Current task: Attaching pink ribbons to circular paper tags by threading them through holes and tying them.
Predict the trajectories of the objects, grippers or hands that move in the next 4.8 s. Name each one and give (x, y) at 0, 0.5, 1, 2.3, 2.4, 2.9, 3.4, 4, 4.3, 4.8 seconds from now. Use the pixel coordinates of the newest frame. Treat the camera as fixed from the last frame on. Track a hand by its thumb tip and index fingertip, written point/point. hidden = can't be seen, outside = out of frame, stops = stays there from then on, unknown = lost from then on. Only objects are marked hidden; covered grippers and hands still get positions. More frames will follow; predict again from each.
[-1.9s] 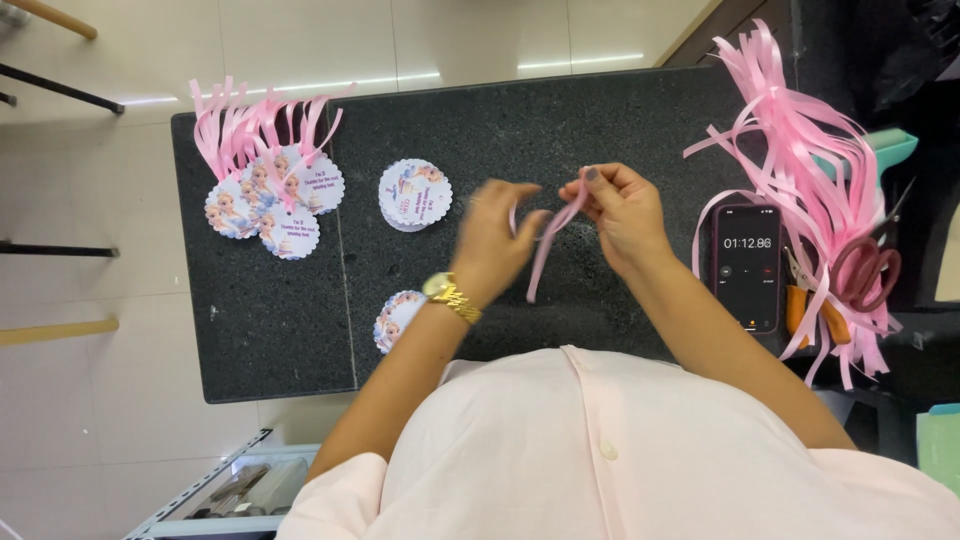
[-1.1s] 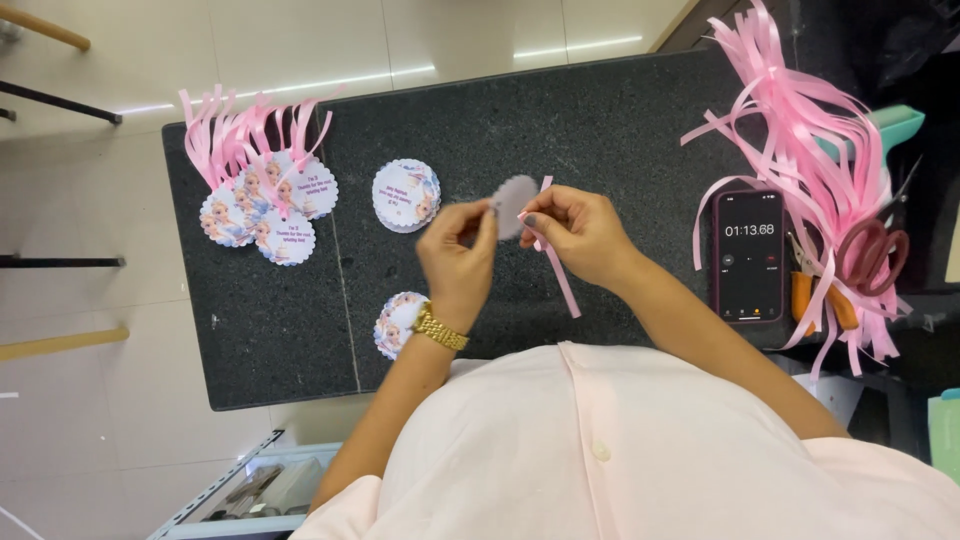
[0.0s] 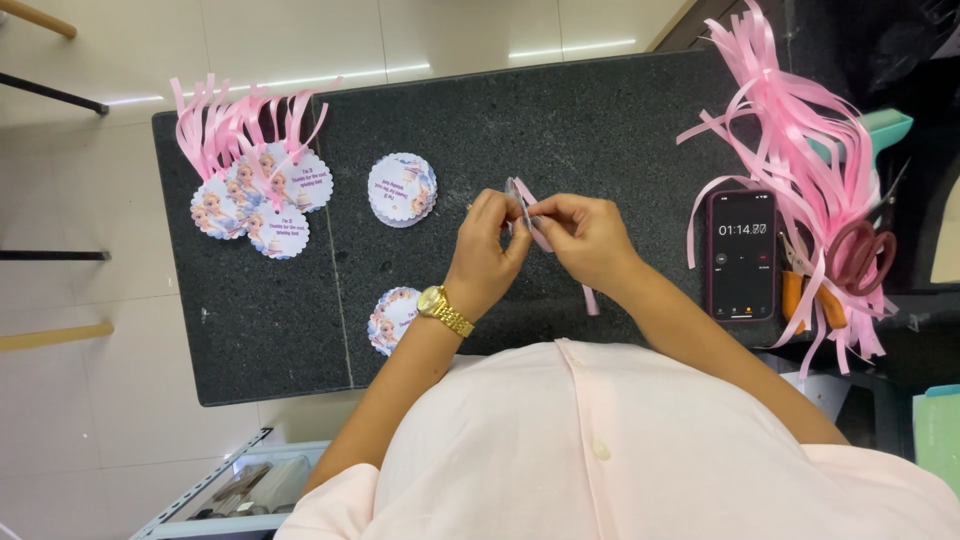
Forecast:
round scalloped printed paper tag: (521, 208) (526, 198) (525, 190) (522, 195) (524, 195) (513, 227) (533, 257) (534, 269) (547, 271) (539, 270)
pink satin ribbon strip: (542, 234) (554, 226) (542, 210) (531, 212) (533, 210) (571, 276) (555, 224) (547, 227) (548, 231) (553, 217)
left hand: (521, 219)/(520, 222) (529, 213)/(533, 216) (538, 211)/(527, 201) (524, 217)/(523, 210) (524, 217)/(521, 212) (522, 212)/(517, 176) (542, 219)/(567, 192) (545, 222)/(547, 189) (549, 233)/(546, 200) (545, 239)/(545, 204)
right hand: (539, 222)/(527, 218) (548, 206)/(540, 210) (554, 204)/(545, 210) (547, 212)/(540, 219) (546, 211)/(539, 219) (533, 235)/(523, 225) (557, 244)/(542, 235) (562, 234)/(548, 233) (564, 225)/(557, 230) (550, 232)/(545, 234)

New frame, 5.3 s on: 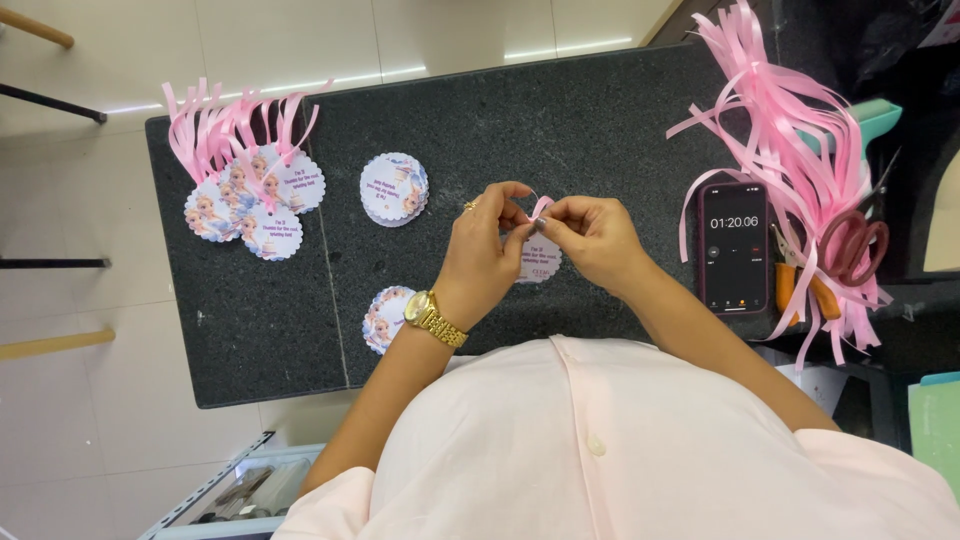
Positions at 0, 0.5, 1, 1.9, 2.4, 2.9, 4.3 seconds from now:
round scalloped printed paper tag: (534, 252) (535, 242) (541, 249) (536, 263) (526, 238) (525, 229) (496, 192)
pink satin ribbon strip: (540, 208) (538, 202) (539, 210) (531, 164) (540, 184) (567, 178) (517, 196)
left hand: (529, 225)/(529, 194) (530, 221)/(525, 223) (541, 219)/(533, 201) (515, 178)/(495, 94) (532, 222)/(529, 217) (528, 220)/(526, 217) (512, 202)/(513, 200)
right hand: (537, 222)/(530, 224) (548, 212)/(542, 223) (552, 211)/(551, 216) (548, 217)/(543, 225) (543, 202)/(537, 202) (546, 189)/(544, 180) (526, 205)/(528, 206)

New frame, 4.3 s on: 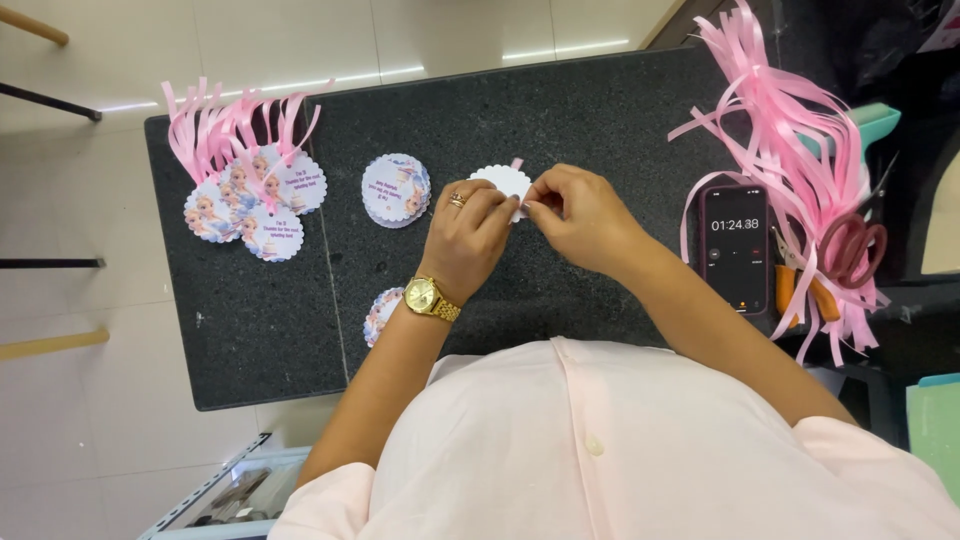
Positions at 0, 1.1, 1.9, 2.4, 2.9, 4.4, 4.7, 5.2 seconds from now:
round scalloped printed paper tag: (499, 193) (509, 201) (513, 218) (509, 226) (506, 227) (475, 166) (490, 169) (494, 169)
left hand: (516, 204)/(517, 202) (505, 196)/(503, 185) (513, 214)/(512, 202) (509, 211)/(508, 213) (508, 209)/(512, 211) (483, 204)/(484, 172) (492, 205)/(498, 174) (503, 203)/(499, 178)
right hand: (529, 207)/(531, 208) (513, 216)/(519, 194) (543, 172)/(530, 171) (534, 189)/(512, 176) (524, 199)/(515, 191) (522, 194)/(526, 183) (513, 196)/(519, 194) (521, 193)/(524, 202)

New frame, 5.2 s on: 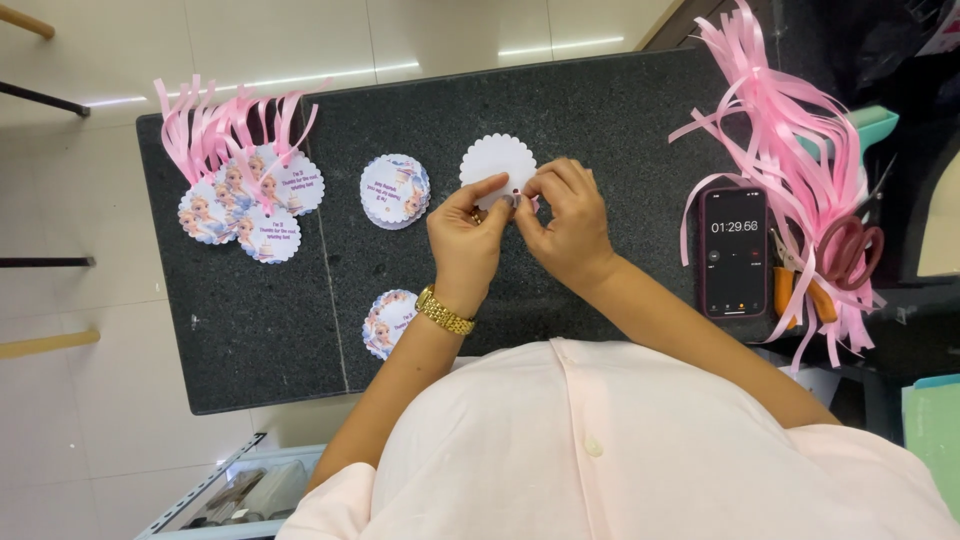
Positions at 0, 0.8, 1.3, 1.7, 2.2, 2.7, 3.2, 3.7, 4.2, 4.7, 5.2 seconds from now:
round scalloped printed paper tag: (497, 171) (478, 165) (492, 168) (473, 202) (521, 240) (512, 244) (508, 290) (325, 226) (308, 233) (290, 239) (290, 239)
pink satin ribbon strip: (526, 198) (512, 195) (520, 195) (533, 205) (530, 204) (541, 195) (537, 225) (300, 144) (277, 164) (254, 184) (254, 184)
pink satin ribbon strip: hidden hidden hidden hidden hidden hidden hidden hidden hidden (765, 103) (815, 121)
left hand: (505, 205)/(501, 180) (497, 193)/(486, 169) (505, 198)/(497, 173) (508, 210)/(516, 204) (528, 226)/(524, 225) (512, 230)/(513, 232) (512, 284)/(512, 237) (340, 240)/(329, 159) (303, 178)/(274, 150) (471, 182)/(468, 174) (548, 207)/(544, 185)
right hand: (524, 195)/(527, 205) (516, 197)/(506, 203) (525, 195)/(520, 206) (536, 218)/(528, 218) (540, 185)/(536, 190) (524, 213)/(524, 209) (545, 198)/(544, 205) (638, 144)/(635, 125) (755, 107)/(757, 105) (829, 115)/(828, 119) (826, 128)/(797, 118)

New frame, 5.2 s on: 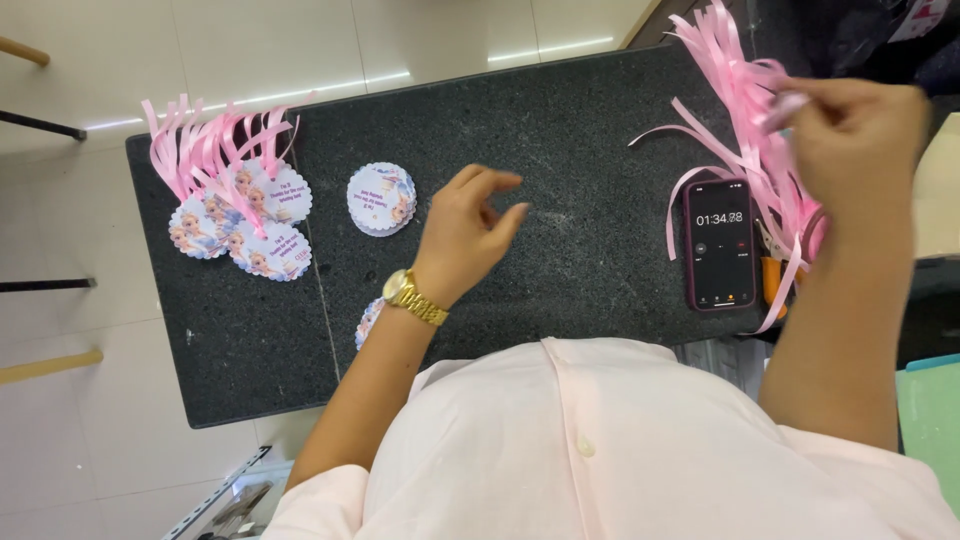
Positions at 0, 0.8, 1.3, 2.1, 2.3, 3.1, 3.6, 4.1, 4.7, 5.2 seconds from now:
pink satin ribbon strip: (785, 110) (550, 161) (510, 151) (499, 142) (499, 153) (503, 204) (540, 251) (546, 257) (541, 261) (522, 243)
round scalloped printed paper tag: (381, 198) (381, 198) (381, 198) (381, 198) (381, 198) (381, 198) (380, 191) (378, 196) (518, 225) (516, 250)
left hand: (527, 206)/(522, 184) (523, 141)/(528, 167) (495, 114)/(478, 137) (458, 84)/(478, 80) (471, 86)/(480, 69) (489, 204)/(489, 194) (395, 230)/(387, 206) (381, 228)/(385, 215) (486, 232)/(499, 228) (500, 237)/(501, 237)
right hand: (796, 116)/(767, 107) (568, 168)/(563, 174) (535, 171)/(529, 175) (519, 174)/(518, 174) (516, 181)/(516, 167) (498, 215)/(489, 197) (525, 216)/(520, 206) (525, 220)/(520, 210) (513, 238)/(509, 232) (511, 248)/(505, 234)

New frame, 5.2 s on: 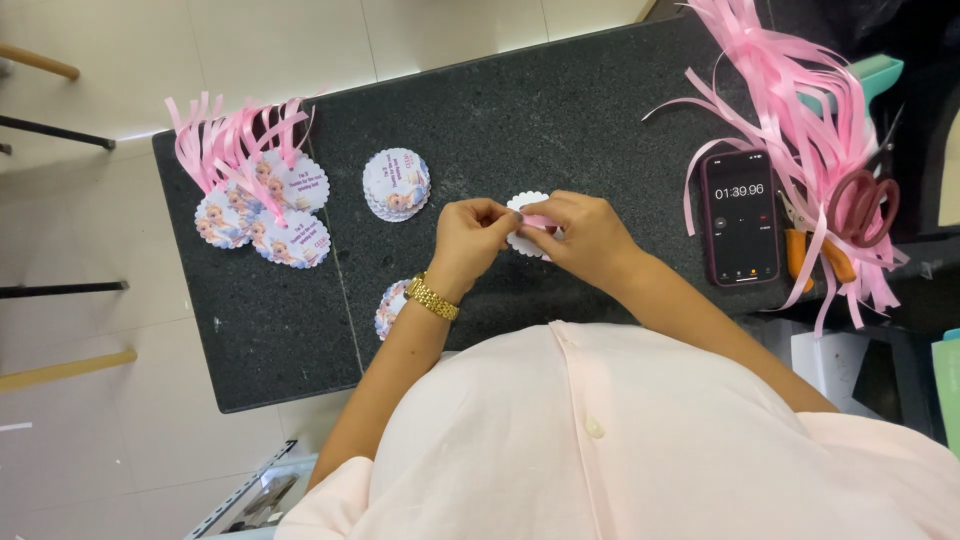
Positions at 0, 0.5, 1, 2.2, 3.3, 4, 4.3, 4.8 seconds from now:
pink satin ribbon strip: (537, 222) (551, 224) (561, 223) (555, 251) (537, 221) (522, 217) (519, 220) (511, 209)
round scalloped printed paper tag: (531, 222) (547, 216) (536, 213) (543, 208) (523, 185) stops
left hand: (515, 218)/(516, 218) (521, 231)/(526, 198) (528, 223)/(529, 203) (520, 227)/(519, 231) (529, 207)/(517, 202) (515, 199)/(512, 188) (513, 199)/(503, 191) (507, 210)/(505, 207)
right hand: (526, 227)/(520, 214) (537, 219)/(535, 217) (538, 219)/(538, 219) (539, 222)/(530, 214) (549, 195)/(541, 206) (537, 206)/(531, 215) (533, 211)/(529, 218) (539, 205)/(535, 216)

